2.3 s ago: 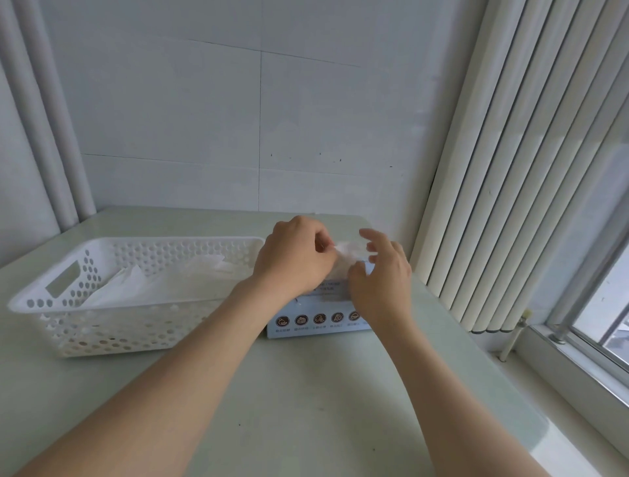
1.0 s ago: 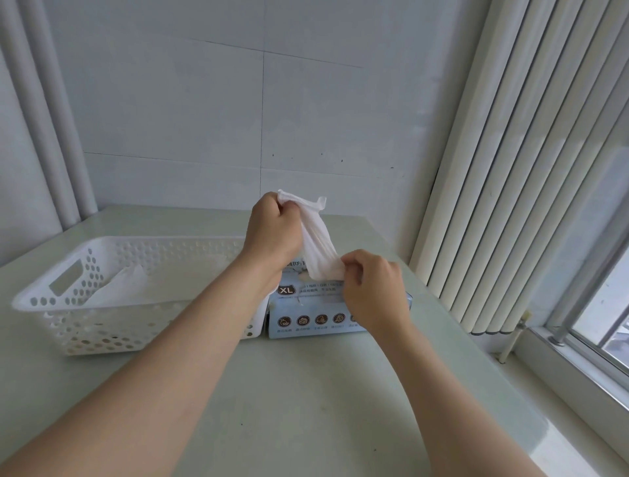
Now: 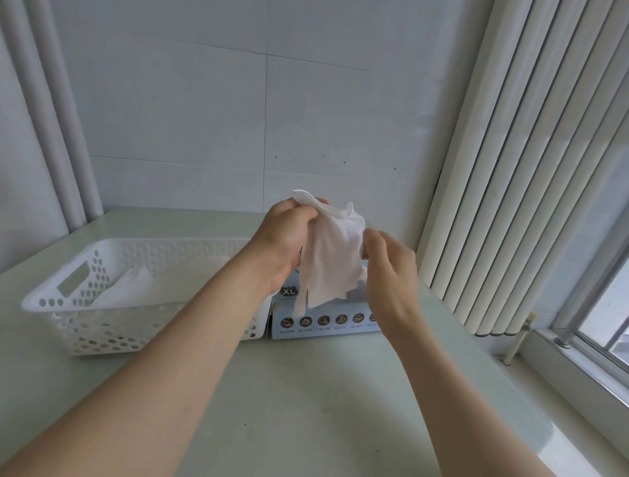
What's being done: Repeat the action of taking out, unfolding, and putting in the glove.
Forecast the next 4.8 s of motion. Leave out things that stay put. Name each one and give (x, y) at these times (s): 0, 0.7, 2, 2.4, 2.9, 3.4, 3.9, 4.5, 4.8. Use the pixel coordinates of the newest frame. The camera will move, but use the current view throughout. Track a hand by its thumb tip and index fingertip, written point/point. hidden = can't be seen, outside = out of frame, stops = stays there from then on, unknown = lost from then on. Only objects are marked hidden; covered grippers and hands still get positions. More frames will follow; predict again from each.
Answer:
white disposable glove: (331, 252) (350, 290) (302, 268) (243, 254) (194, 272) (190, 284) (192, 283) (173, 282) (173, 282)
left hand: (313, 214)/(329, 211) (359, 240)/(352, 230) (249, 196)/(266, 210) (167, 205)/(184, 222) (97, 250)/(117, 241) (142, 257)/(152, 259) (141, 247)/(148, 258) (279, 278)/(277, 284) (267, 298)/(288, 292)
right hand: (368, 236)/(362, 262) (356, 225)/(349, 245) (326, 229)/(325, 245) (250, 215)/(265, 222) (199, 253)/(229, 233) (171, 297)/(187, 262) (185, 283)/(190, 259) (350, 264)/(342, 252) (349, 270)/(336, 272)

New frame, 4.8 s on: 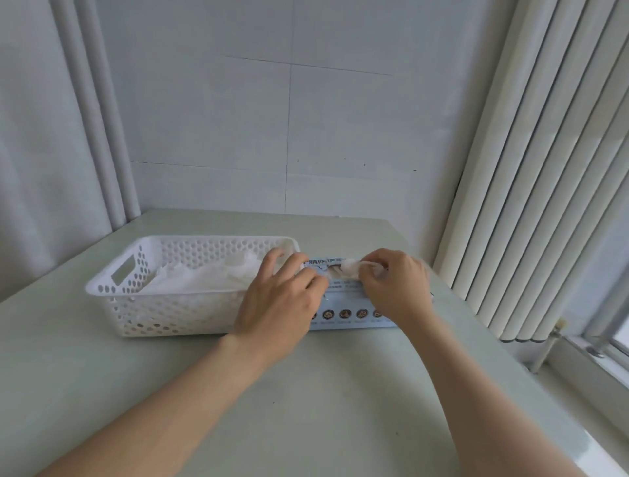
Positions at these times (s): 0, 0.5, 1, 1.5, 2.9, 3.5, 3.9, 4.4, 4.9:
white disposable glove: (356, 268) (357, 268) (364, 261) (373, 258) (362, 241) (349, 234) (332, 225) (358, 251) (356, 288)
left hand: (292, 291)/(312, 286) (323, 304)/(314, 302) (357, 262)/(338, 257) (359, 239)/(361, 241) (341, 247)/(366, 240) (331, 228)/(332, 236) (332, 187)/(329, 187) (366, 236)/(366, 219) (375, 222)/(381, 233)
right hand: (369, 267)/(357, 268) (376, 262)/(369, 257) (376, 248)/(370, 247) (370, 254)/(375, 242) (362, 245)/(380, 220) (365, 258)/(353, 249) (352, 273)/(347, 271) (397, 222)/(382, 241) (363, 235)/(366, 225)

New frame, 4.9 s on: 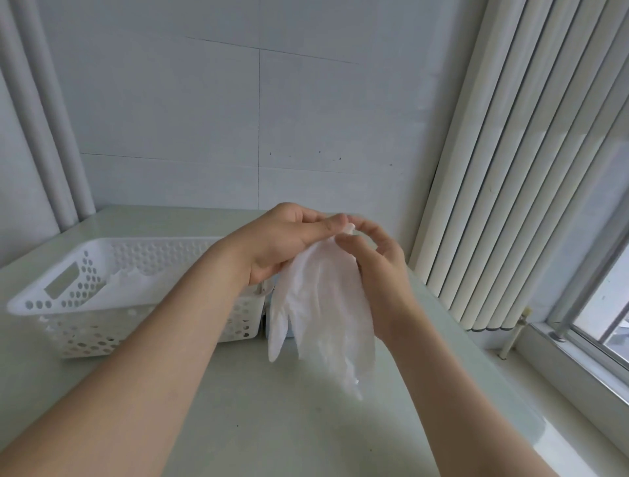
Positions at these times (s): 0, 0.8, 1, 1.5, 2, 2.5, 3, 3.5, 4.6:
white disposable glove: (324, 300) (306, 262) (288, 250) (232, 261) (204, 280) (209, 284) (207, 282) (160, 282) (160, 282)
white disposable glove: hidden hidden hidden (347, 263) (347, 263) (347, 263) (347, 263) (347, 263) (330, 261)
left hand: (347, 223)/(354, 234) (255, 173)/(259, 186) (227, 184)/(229, 194) (141, 210)/(144, 223) (81, 259)/(87, 238) (130, 268)/(152, 277) (128, 266)/(148, 278) (208, 251)/(221, 259) (327, 258)/(321, 245)
right hand: (335, 237)/(338, 225) (324, 249)/(326, 264) (312, 243)/(306, 255) (234, 226)/(240, 234) (204, 257)/(212, 236) (197, 291)/(196, 275) (203, 292)/(199, 277) (281, 248)/(265, 243) (353, 245)/(351, 254)

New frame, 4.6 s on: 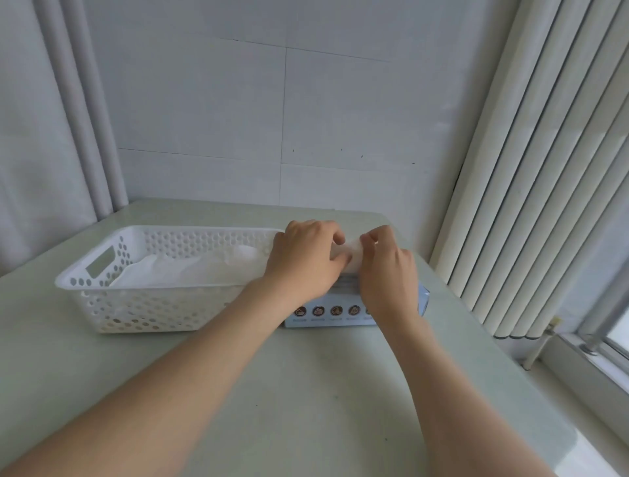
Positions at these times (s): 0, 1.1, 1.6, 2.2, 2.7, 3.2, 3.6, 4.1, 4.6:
white disposable glove: (350, 256) (352, 248) (347, 246) (376, 241) (388, 237) (339, 248) (334, 257) (334, 266) (326, 273)
left hand: (348, 251)/(341, 238) (330, 218)/(336, 223) (323, 228)/(340, 220) (332, 265)/(351, 276) (338, 269)/(332, 280) (341, 184)/(358, 231) (339, 200)/(342, 224) (334, 179)/(343, 211) (337, 202)/(334, 205)
right hand: (373, 239)/(372, 248) (342, 261)/(353, 251) (364, 232)/(359, 231) (419, 219)/(409, 211) (438, 216)/(430, 204) (379, 227)/(371, 219) (368, 229)/(390, 200) (367, 228)/(356, 216) (340, 235)/(337, 238)

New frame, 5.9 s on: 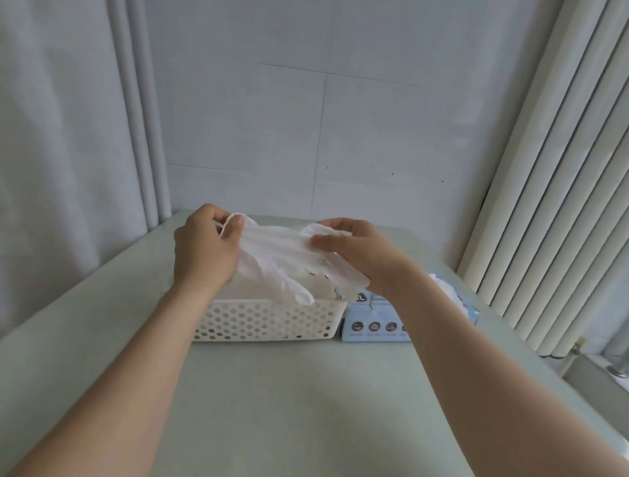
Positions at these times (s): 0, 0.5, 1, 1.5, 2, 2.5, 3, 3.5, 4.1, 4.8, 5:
white disposable glove: (285, 256) (245, 277) (263, 283) (285, 290) (285, 290) (285, 290) (285, 290) (285, 290) hidden hidden hidden
white disposable glove: (447, 293) (447, 293) (447, 293) (447, 293) (447, 293) (392, 284) (410, 284) (411, 283) (409, 280) (412, 282) (404, 276)
left hand: (238, 212)/(232, 226) (202, 247)/(192, 241) (239, 263)/(260, 280) (269, 246)/(277, 261) (348, 285)/(353, 287) (365, 310)/(374, 312) (380, 272)/(389, 266) (373, 283)/(373, 290) (369, 279)/(379, 260) (375, 270)/(385, 267) (369, 257)/(373, 263)
right hand: (311, 243)/(316, 234) (293, 262)/(291, 249) (297, 271)/(290, 277) (317, 249)/(306, 253) (392, 273)/(384, 265) (411, 280)/(406, 283) (418, 266)/(408, 269) (426, 276)/(416, 267) (426, 255)/(423, 265) (412, 266)/(421, 245) (426, 277)/(416, 262)

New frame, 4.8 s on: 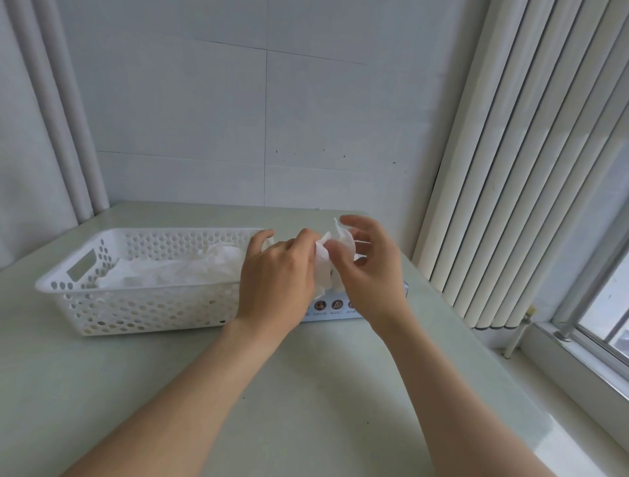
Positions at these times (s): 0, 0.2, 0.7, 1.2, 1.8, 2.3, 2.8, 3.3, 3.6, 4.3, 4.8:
white disposable glove: (330, 258) (324, 253) (309, 247) (308, 243) (343, 246) (324, 243) (314, 277) (312, 289) (301, 287) (237, 252) (181, 255)
left hand: (297, 248)/(308, 245) (288, 234)/(293, 241) (273, 235)/(272, 226) (275, 236)/(277, 220) (298, 215)/(317, 230) (309, 225)/(301, 211) (315, 263)/(323, 232) (290, 236)/(291, 211) (277, 225)/(277, 213) (204, 221)/(221, 222) (148, 252)/(144, 230)
right hand: (334, 241)/(343, 220) (354, 253)/(343, 238) (330, 265)/(322, 263) (328, 257)/(324, 244) (370, 236)/(368, 238) (378, 260)/(369, 249) (325, 255)/(319, 218) (313, 255)/(315, 249) (315, 260)/(303, 261) (266, 216)/(272, 207) (221, 225)/(225, 214)

